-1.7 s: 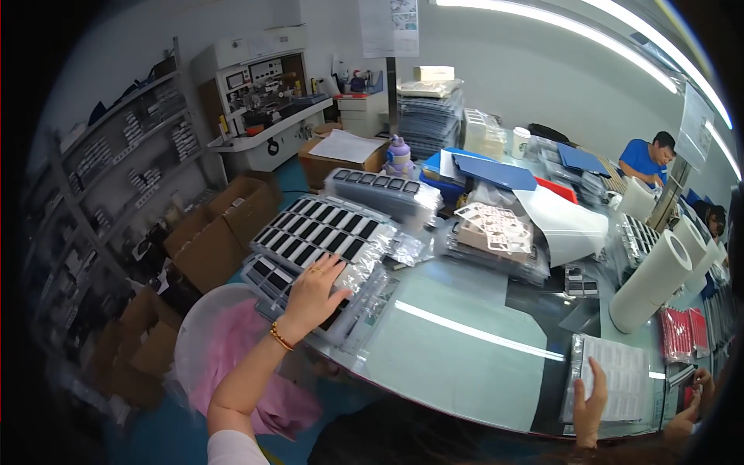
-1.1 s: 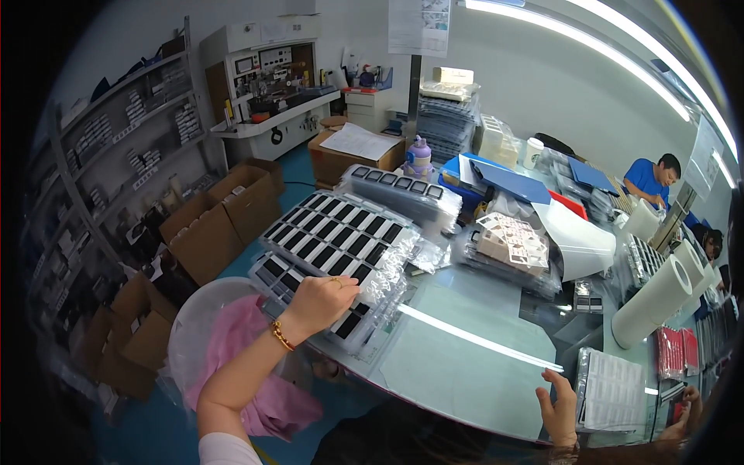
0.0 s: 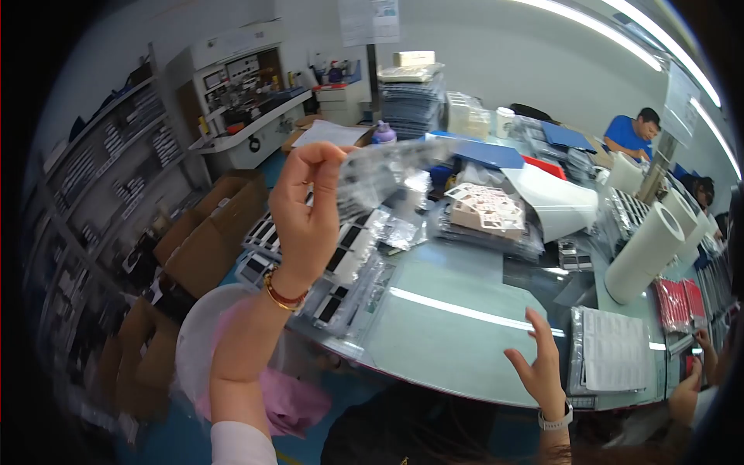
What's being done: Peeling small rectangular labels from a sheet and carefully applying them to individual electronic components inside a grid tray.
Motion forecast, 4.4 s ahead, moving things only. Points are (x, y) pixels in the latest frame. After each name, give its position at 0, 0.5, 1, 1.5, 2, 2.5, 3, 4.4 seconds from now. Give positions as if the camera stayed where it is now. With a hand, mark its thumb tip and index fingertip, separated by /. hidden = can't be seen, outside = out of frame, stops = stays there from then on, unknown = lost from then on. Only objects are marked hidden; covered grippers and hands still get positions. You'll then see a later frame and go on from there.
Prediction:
sheet of black rectangular panels: (384, 170) (502, 341) (487, 346) (482, 342) (480, 340) (479, 344) (479, 340) (478, 335)
clear plastic protective film: (384, 170) (502, 341) (487, 346) (482, 342) (480, 340) (479, 344) (473, 328) (477, 321)
left hand: (331, 160)/(337, 156) (448, 272)/(461, 279) (440, 285)/(445, 291) (443, 283)/(448, 289) (443, 279)/(447, 284) (437, 281)/(436, 280) (433, 299)/(441, 285) (445, 360)/(445, 331)
right hand: (508, 353)/(529, 311) (509, 373)/(502, 350) (457, 301)/(462, 289) (453, 286)/(452, 280) (453, 279)/(449, 274) (451, 288)/(450, 283) (467, 338)/(468, 333) (456, 337)/(456, 332)

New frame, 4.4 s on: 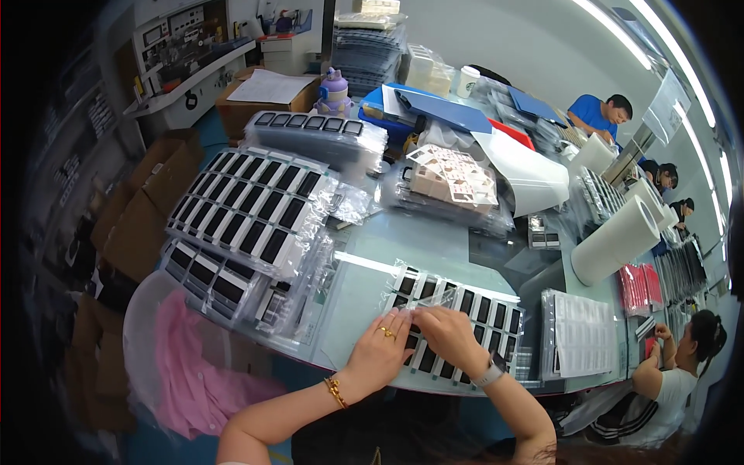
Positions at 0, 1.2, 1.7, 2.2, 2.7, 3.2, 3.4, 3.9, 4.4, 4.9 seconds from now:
clear plastic protective film: (448, 312) (452, 321) (447, 314) (451, 319) (448, 319) (447, 318) (447, 319) (453, 321) (455, 320) (456, 325)
left hand: (409, 349)/(407, 318) (385, 337)/(378, 327) (385, 313)/(384, 302) (383, 320)/(382, 323) (385, 324)/(378, 343) (388, 330)/(381, 339) (392, 335)/(383, 345) (389, 351)/(383, 350) (390, 349)/(386, 346) (385, 352)/(382, 348)
right hand: (420, 324)/(421, 319) (396, 319)/(392, 309) (403, 336)/(400, 331) (396, 335)/(395, 328) (397, 342)/(394, 335) (408, 352)/(406, 347) (411, 352)/(407, 347) (408, 343)/(397, 335) (409, 348)/(396, 334) (407, 349)/(393, 341)

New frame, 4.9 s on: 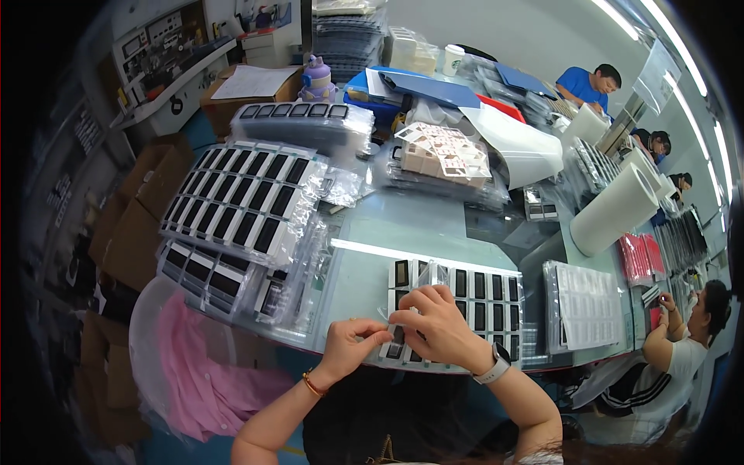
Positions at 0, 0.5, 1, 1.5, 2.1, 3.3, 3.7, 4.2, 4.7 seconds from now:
sheet of black rectangular panels: (453, 313) (445, 309) (440, 308) stops
clear plastic protective film: (458, 302) (452, 295) (436, 301) (424, 303) (425, 307) (430, 314) (443, 311) (435, 323) (431, 320)
left hand: (388, 335)/(385, 331) (371, 298)/(375, 299) (377, 254)/(395, 230) (368, 259)/(392, 233) (367, 259)/(389, 233) (445, 281)/(450, 265) (455, 279)/(457, 262) (465, 290)/(468, 275) (480, 321)/(486, 275)
right hand: (410, 330)/(395, 322) (402, 314)/(386, 294) (422, 279)/(414, 267) (430, 327)/(422, 310) (435, 342)/(427, 324) (431, 319)/(435, 316) (479, 294)/(478, 280) (470, 316)/(472, 316) (492, 297)/(496, 297)

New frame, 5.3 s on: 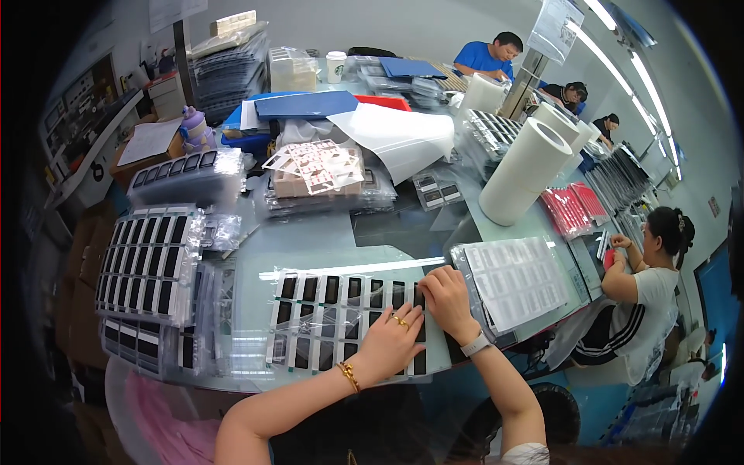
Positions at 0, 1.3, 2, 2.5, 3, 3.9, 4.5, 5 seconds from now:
clear plastic protective film: (348, 328) (339, 323) (346, 330) (357, 334) (356, 332) (345, 348) (349, 334) (357, 332)
left hand: (421, 347)/(421, 317) (280, 303)/(282, 281) (278, 305)/(280, 282) (278, 305)/(281, 281) (258, 331)/(259, 322) (290, 345)/(291, 342) (284, 344)/(280, 349) (277, 291)/(283, 268)
right hand: (422, 288)/(425, 287) (333, 351)/(317, 335) (368, 363)/(346, 357) (396, 362)/(373, 363) (396, 344)/(382, 346) (330, 321)/(319, 313) (313, 340)/(299, 330) (331, 365)/(311, 351)

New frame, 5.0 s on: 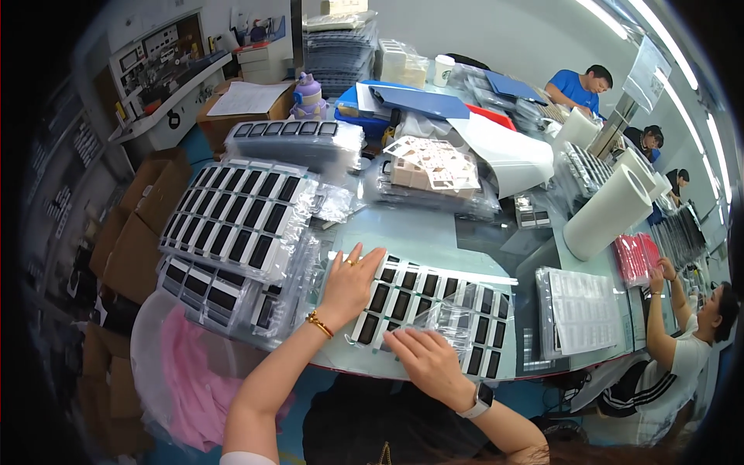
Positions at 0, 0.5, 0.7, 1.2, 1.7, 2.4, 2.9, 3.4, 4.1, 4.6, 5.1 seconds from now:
clear plastic protective film: (442, 328) (440, 326) (442, 325) (454, 330) (431, 321) (413, 331) (418, 329) (424, 335) (422, 328) (422, 333) (427, 360)
left hand: (370, 272)/(381, 251) (359, 278)/(378, 256) (359, 278)/(377, 256) (361, 272)/(373, 255) (407, 261)/(403, 258) (436, 294)/(441, 271) (437, 295)/(439, 269) (464, 291)/(471, 273) (464, 281)/(471, 264) (350, 265)/(353, 246) (344, 273)/(355, 251)
right hand: (406, 354)/(393, 337) (417, 364)/(404, 355) (427, 369)/(415, 362) (494, 348)/(482, 329) (452, 314)/(446, 300) (435, 331)/(424, 315) (432, 355)/(428, 335) (449, 343)/(442, 328) (425, 356)/(428, 345) (392, 354)/(388, 331) (437, 386)/(430, 386)

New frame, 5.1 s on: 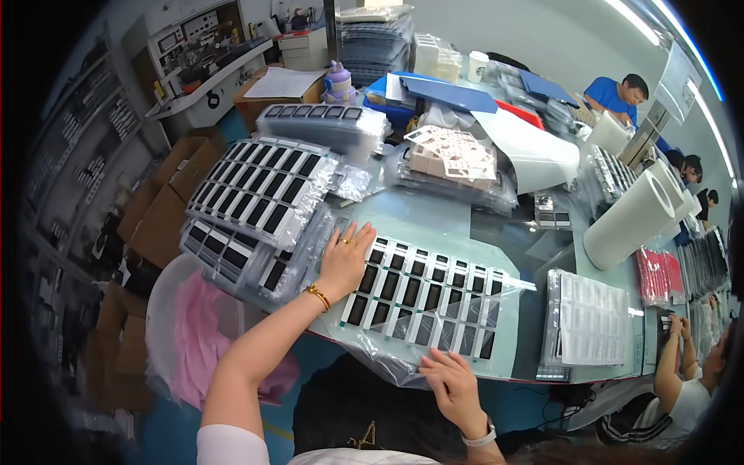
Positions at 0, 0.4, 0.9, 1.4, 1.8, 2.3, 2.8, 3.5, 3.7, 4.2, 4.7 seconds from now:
clear plastic protective film: (424, 346) (440, 371) (477, 398) outside (437, 418) (115, 302) (158, 385) (165, 391) (163, 387) (177, 343) (178, 321)
left hand: (359, 252)/(371, 232) (356, 249)/(368, 231) (350, 247)/(363, 228) (357, 240)/(363, 217) (416, 427)/(439, 378) (119, 335)/(108, 324) (176, 345)/(173, 338) (193, 390)/(174, 390) (178, 374)/(173, 372) (188, 358)/(191, 359) (174, 348)/(171, 346)
right hand: (430, 374)/(423, 373) (467, 394)/(458, 398) (520, 412)/(508, 425) (582, 458)/outside (460, 433)/(452, 419) (413, 366)/(410, 336) (390, 386)/(388, 369) (410, 386)/(405, 375) (401, 386)/(396, 376) (392, 386)/(384, 374) (374, 407)/(375, 394)

